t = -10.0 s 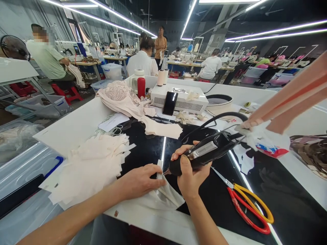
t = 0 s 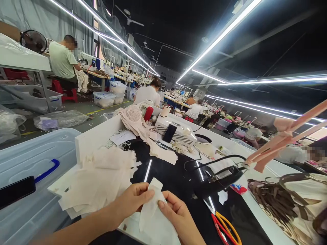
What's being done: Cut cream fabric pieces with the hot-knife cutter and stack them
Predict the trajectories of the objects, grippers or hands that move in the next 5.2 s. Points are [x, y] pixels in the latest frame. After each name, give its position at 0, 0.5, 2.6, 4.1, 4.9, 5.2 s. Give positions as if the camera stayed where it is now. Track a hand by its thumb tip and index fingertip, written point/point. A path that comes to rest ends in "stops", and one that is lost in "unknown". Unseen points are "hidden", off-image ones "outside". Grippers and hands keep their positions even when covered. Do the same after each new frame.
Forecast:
cream fabric piece: [156, 218] [162, 171] [164, 153] stops
cream fabric piece: hidden hidden [107, 174] [154, 193] [160, 225] [160, 192]
left hand: [159, 192]/[155, 199] [157, 149]/[153, 160] [108, 164]/[103, 165] [148, 179]/[139, 180] [166, 208]/[165, 200] [158, 187]/[159, 184]
right hand: [159, 200]/[155, 203] [166, 162]/[164, 165] unknown

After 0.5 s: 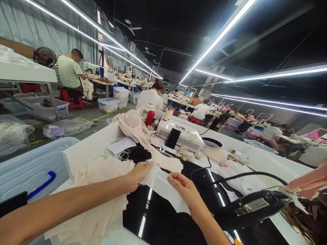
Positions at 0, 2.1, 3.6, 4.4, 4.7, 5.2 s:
cream fabric piece: [163, 185] [167, 161] stops
cream fabric piece: hidden [103, 188] [149, 223] outside [161, 214] [163, 214]
left hand: [158, 159]/[154, 171] [104, 177]/[99, 178] [142, 203]/[131, 204] [167, 239]/[167, 226] [159, 207]/[161, 202] [162, 220]/[158, 221]

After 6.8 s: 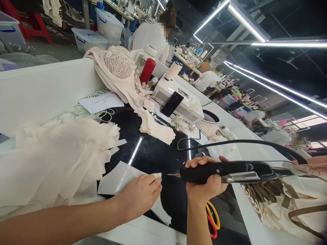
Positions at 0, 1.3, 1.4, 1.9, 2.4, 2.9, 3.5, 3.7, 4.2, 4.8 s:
black hot-knife cutter: [225, 172] [221, 172] [221, 173] [219, 171] [219, 170] [218, 171] [221, 172] [237, 183] [266, 234] outside
left hand: [154, 190]/[160, 187] [153, 186]/[159, 185] [152, 186]/[159, 185] [153, 187]/[159, 185] [152, 187]/[158, 184] [153, 185]/[158, 184] [153, 185]/[157, 184] [154, 187]/[158, 181] [152, 184]/[158, 171] [160, 200]/[159, 203]
right hand: [213, 171]/[220, 157] [208, 170]/[210, 158] [207, 170]/[210, 158] [203, 166]/[209, 158] [201, 166]/[207, 158] [202, 168]/[206, 157] [203, 168]/[208, 157] [215, 177]/[221, 166] [235, 223]/[238, 203] [233, 231]/[236, 207]

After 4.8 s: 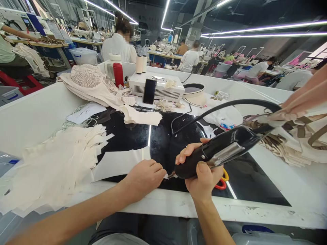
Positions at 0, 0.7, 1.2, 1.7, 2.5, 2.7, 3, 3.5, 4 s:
black hot-knife cutter: [217, 151] [220, 153] [221, 153] [223, 150] [219, 148] [228, 154] [225, 154] [223, 154] [220, 154]
left hand: [160, 175]/[160, 178] [164, 172]/[160, 178] [162, 172]/[162, 177] [162, 174]/[162, 181] [164, 176]/[164, 179] [163, 176]/[164, 179] [163, 176]/[165, 178] [153, 174]/[157, 175] [151, 172]/[155, 175]
right hand: [198, 159]/[202, 142] [199, 161]/[204, 145] [200, 161]/[205, 144] [203, 158]/[208, 142] [199, 154]/[206, 139] [204, 160]/[210, 143] [200, 161]/[207, 144] [199, 163]/[206, 144] [198, 163]/[206, 144]

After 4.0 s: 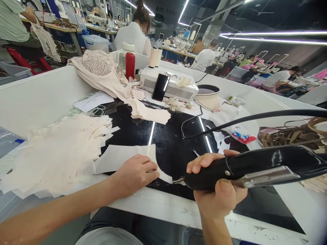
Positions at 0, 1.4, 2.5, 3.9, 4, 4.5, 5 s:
black hot-knife cutter: [248, 169] [238, 159] [237, 161] [236, 146] [229, 147] [221, 147] [215, 144]
cream fabric piece: [130, 158] [130, 158] [129, 158] [139, 182] stops
right hand: [218, 175]/[227, 153] [215, 160]/[222, 145] [215, 163]/[224, 147] [215, 146]/[225, 136] [211, 147]/[221, 136] [204, 146]/[213, 135] [198, 145]/[208, 134]

